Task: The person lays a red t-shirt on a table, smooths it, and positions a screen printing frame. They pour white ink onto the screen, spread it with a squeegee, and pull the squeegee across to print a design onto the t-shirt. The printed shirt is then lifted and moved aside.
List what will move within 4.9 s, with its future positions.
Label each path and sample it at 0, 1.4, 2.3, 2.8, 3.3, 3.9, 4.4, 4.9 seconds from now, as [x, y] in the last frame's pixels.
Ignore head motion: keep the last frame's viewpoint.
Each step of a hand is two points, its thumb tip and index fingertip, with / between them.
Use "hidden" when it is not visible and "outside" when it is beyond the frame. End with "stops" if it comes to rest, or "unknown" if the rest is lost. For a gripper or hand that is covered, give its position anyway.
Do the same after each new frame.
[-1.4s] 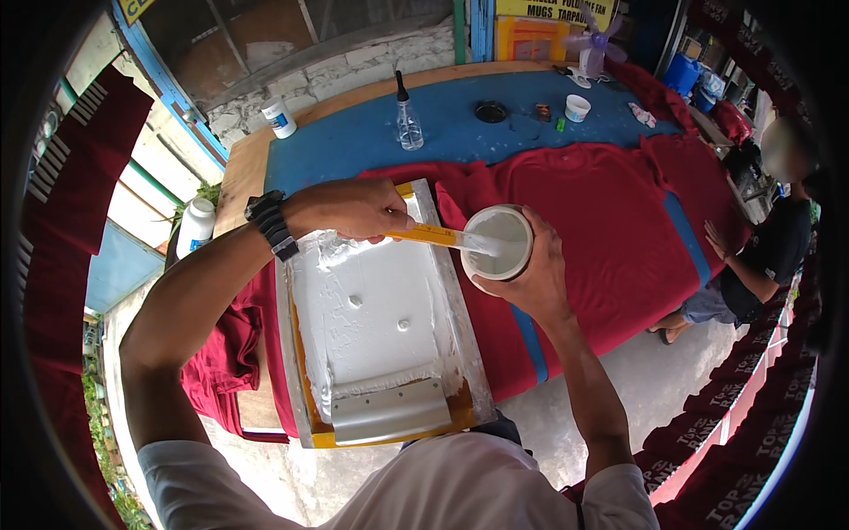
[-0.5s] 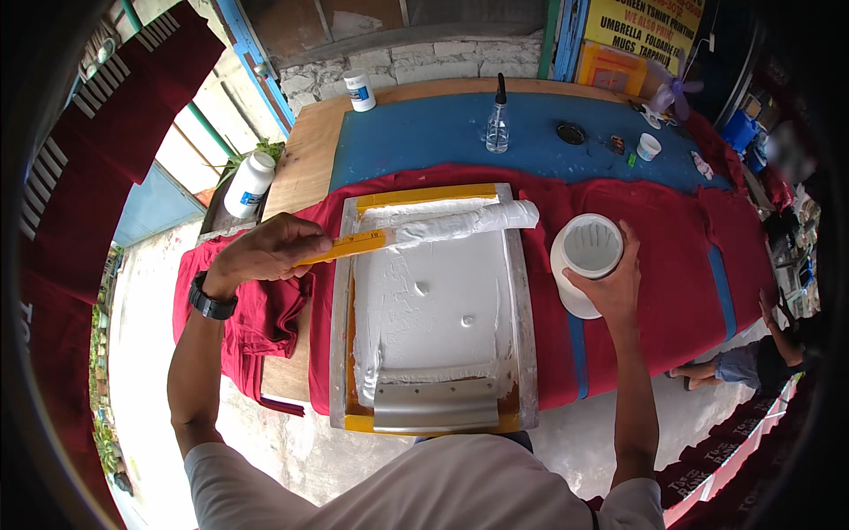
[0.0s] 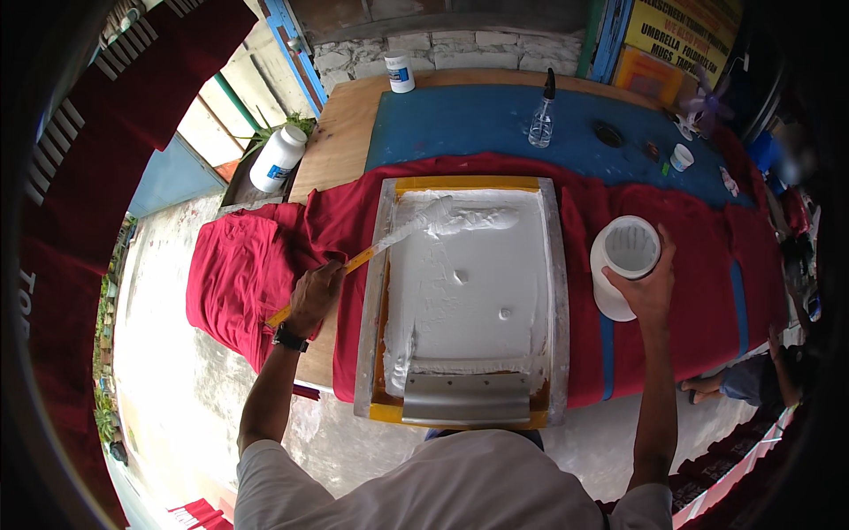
white plastic ink jar: [624, 268] [627, 267] [613, 264] [615, 263] [644, 266] [628, 139] [590, 123] [592, 124]
yellow ink stick: [361, 258] [361, 268] [425, 202] [527, 181] [544, 146] [592, 56] stops
left hand: [343, 270]/[340, 271] [347, 282]/[344, 287] [380, 216]/[366, 229] [593, 214]/[569, 206] [685, 241]/[694, 222] [603, 327]/[594, 319] [592, 348]/[589, 340] [594, 347]/[592, 340]
right hand: [608, 269]/[659, 224] [613, 270]/[662, 226] [597, 271]/[652, 231] [598, 274]/[654, 232] [644, 264]/[677, 215] [627, 129]/[639, 87] [587, 109]/[597, 73] [594, 148]/[591, 117]

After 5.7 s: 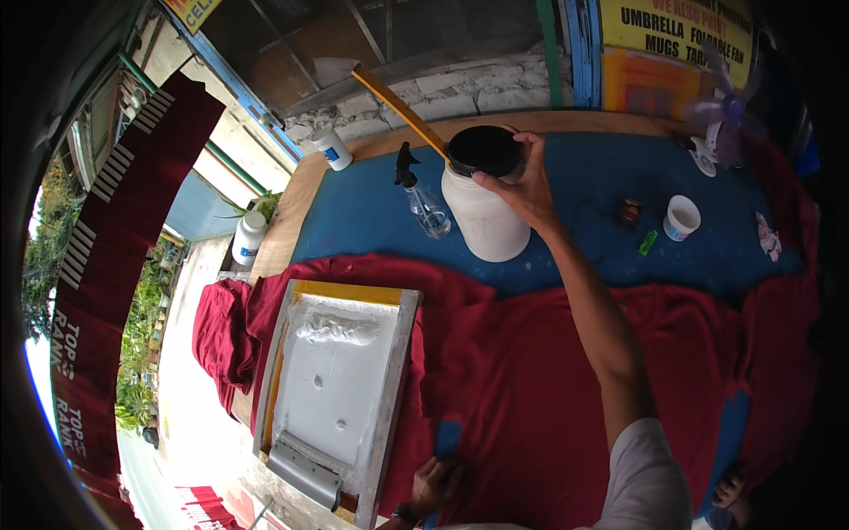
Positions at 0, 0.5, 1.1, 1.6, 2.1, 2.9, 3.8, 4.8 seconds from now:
left hand: [461, 469]/[457, 464] [470, 468]/[467, 462] [459, 452]/[463, 446] outside/[482, 521] [419, 522]/[423, 514] [406, 528]/[402, 527] [312, 491]/[301, 467] [291, 470]/[304, 465]
right hand: [476, 175]/[515, 135] [536, 239]/[577, 180] [568, 502]/[611, 485] outside outside outside [376, 519]/[407, 492] [363, 507]/[399, 486]

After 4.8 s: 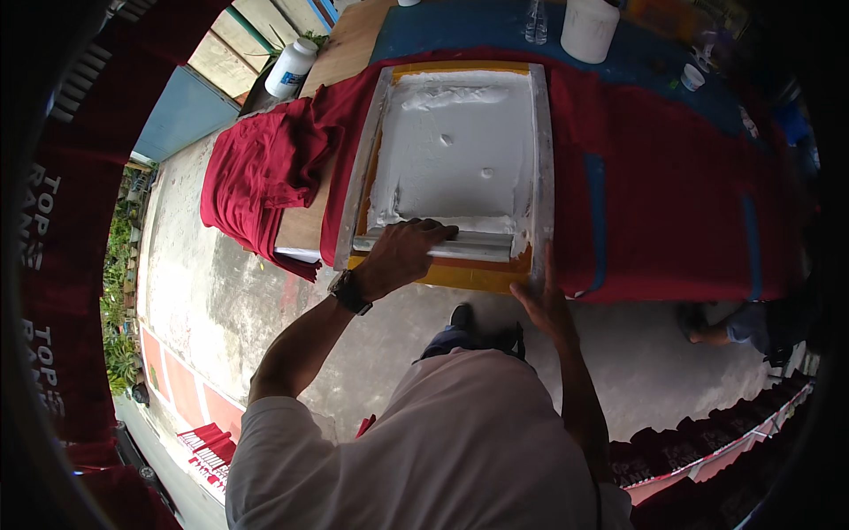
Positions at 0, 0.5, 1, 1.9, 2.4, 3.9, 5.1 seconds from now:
metal-handled squeegee: [438, 242] [442, 238] [448, 114] [439, 161] [431, 188] [431, 215] [450, 159]
left hand: [426, 249]/[453, 227] [436, 247]/[458, 221] [442, 114]/[464, 104] [428, 167]/[443, 147] [422, 192]/[447, 168] [418, 218]/[452, 203] [446, 160]/[463, 145]
right hand: [513, 286]/[549, 243] [513, 296]/[547, 256] [513, 302]/[552, 260] [517, 297]/[554, 253] [514, 295]/[551, 256] [514, 291]/[553, 246] [514, 304]/[548, 266]

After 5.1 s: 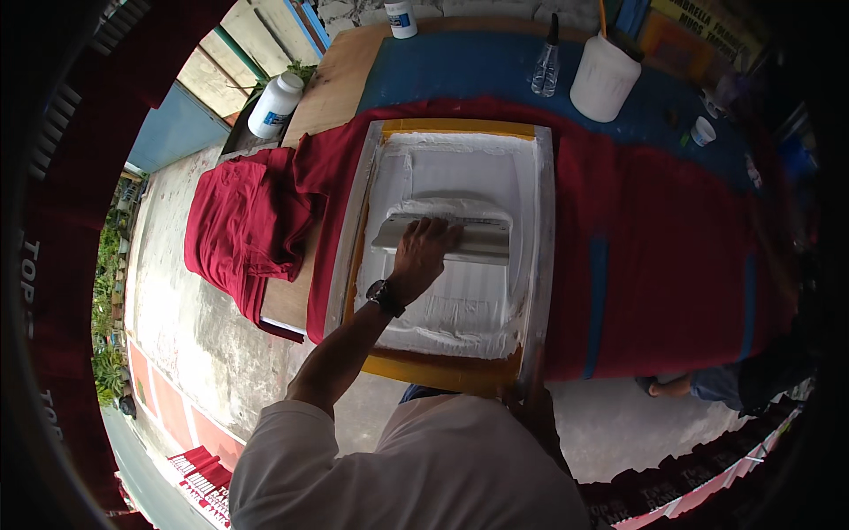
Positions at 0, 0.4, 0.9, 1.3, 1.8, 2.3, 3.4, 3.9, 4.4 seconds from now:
metal-handled squeegee: [442, 238] [445, 175] [450, 158] [442, 215] [429, 334] [426, 334] [432, 349] [426, 354] [426, 354]
left hand: [437, 244]/[457, 228] [437, 173]/[465, 161] [441, 156]/[469, 144] [435, 221]/[462, 205] [422, 345]/[447, 323] [414, 347]/[439, 326] [411, 372]/[409, 334] [315, 309]/[320, 315] [304, 297]/[312, 321]
right hand: [501, 393]/[537, 354] [503, 393]/[543, 351] [499, 394]/[543, 352] [500, 391]/[540, 352] [501, 384]/[543, 341] [503, 379]/[542, 337] [510, 384]/[545, 338] [519, 359]/[543, 344] [558, 353]/[547, 353]

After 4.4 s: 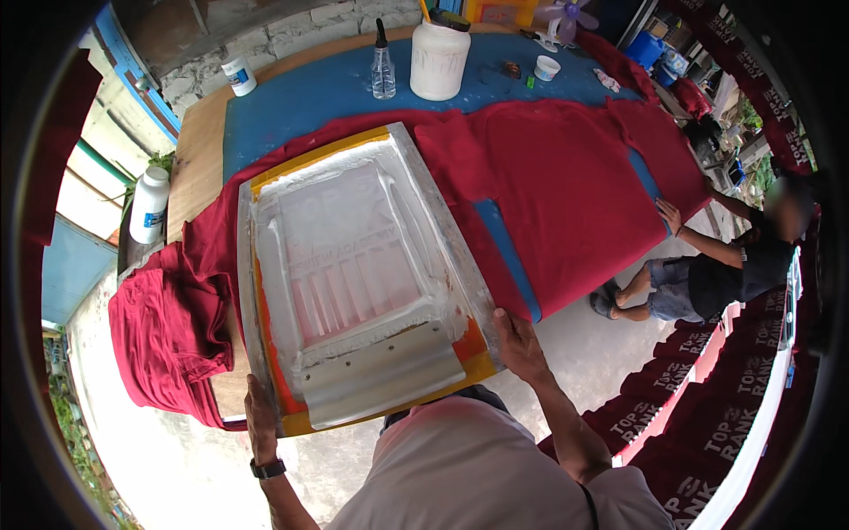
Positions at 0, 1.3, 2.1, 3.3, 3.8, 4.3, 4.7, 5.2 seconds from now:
screen printing frame: [361, 272] [598, 230] [603, 167] [654, 175] [621, 205] [586, 201] [580, 201] [578, 203]
left hand: [248, 378]/[268, 398] [532, 299]/[519, 319] [552, 225]/[535, 257] [624, 224]/[610, 245] [587, 284]/[569, 306] [539, 277]/[523, 299] [541, 277]/[523, 297] [545, 280]/[520, 293]
right hand: [497, 312]/[488, 318] [666, 277]/[654, 280] [673, 216]/[661, 217] [714, 219]/[702, 221] [678, 231]/[665, 236] [650, 233]/[638, 232] [643, 234]/[633, 234] [642, 236]/[632, 231]

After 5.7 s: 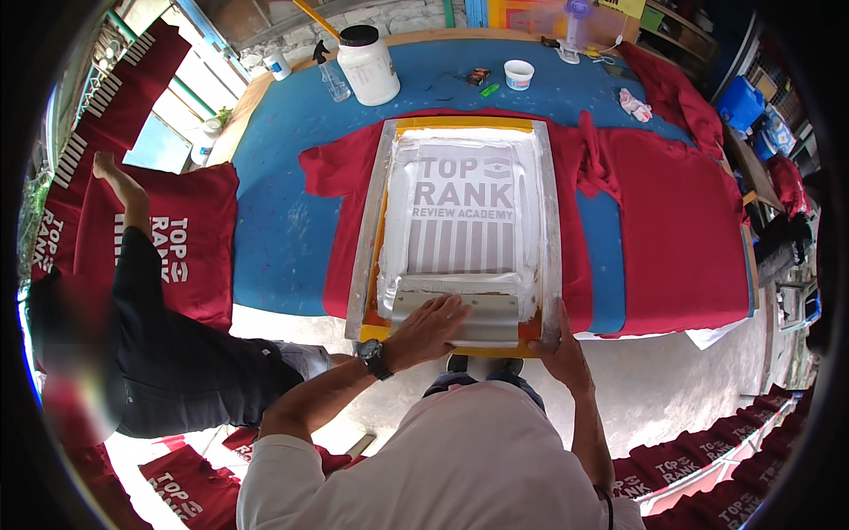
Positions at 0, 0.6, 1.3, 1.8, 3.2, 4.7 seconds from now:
metal-handled squeegee: [455, 317] [455, 290] [459, 268] [459, 156] [456, 302] [455, 307]
left hand: [452, 348]/[470, 308] [442, 300]/[473, 279] [450, 289]/[478, 260] [455, 164]/[476, 152] [451, 314]/[476, 289] [454, 318]/[474, 294]
right hand: [533, 342]/[565, 298] [517, 349]/[559, 302] [522, 354]/[558, 305] [520, 359]/[558, 312] [522, 351]/[561, 304] [522, 347]/[562, 301]

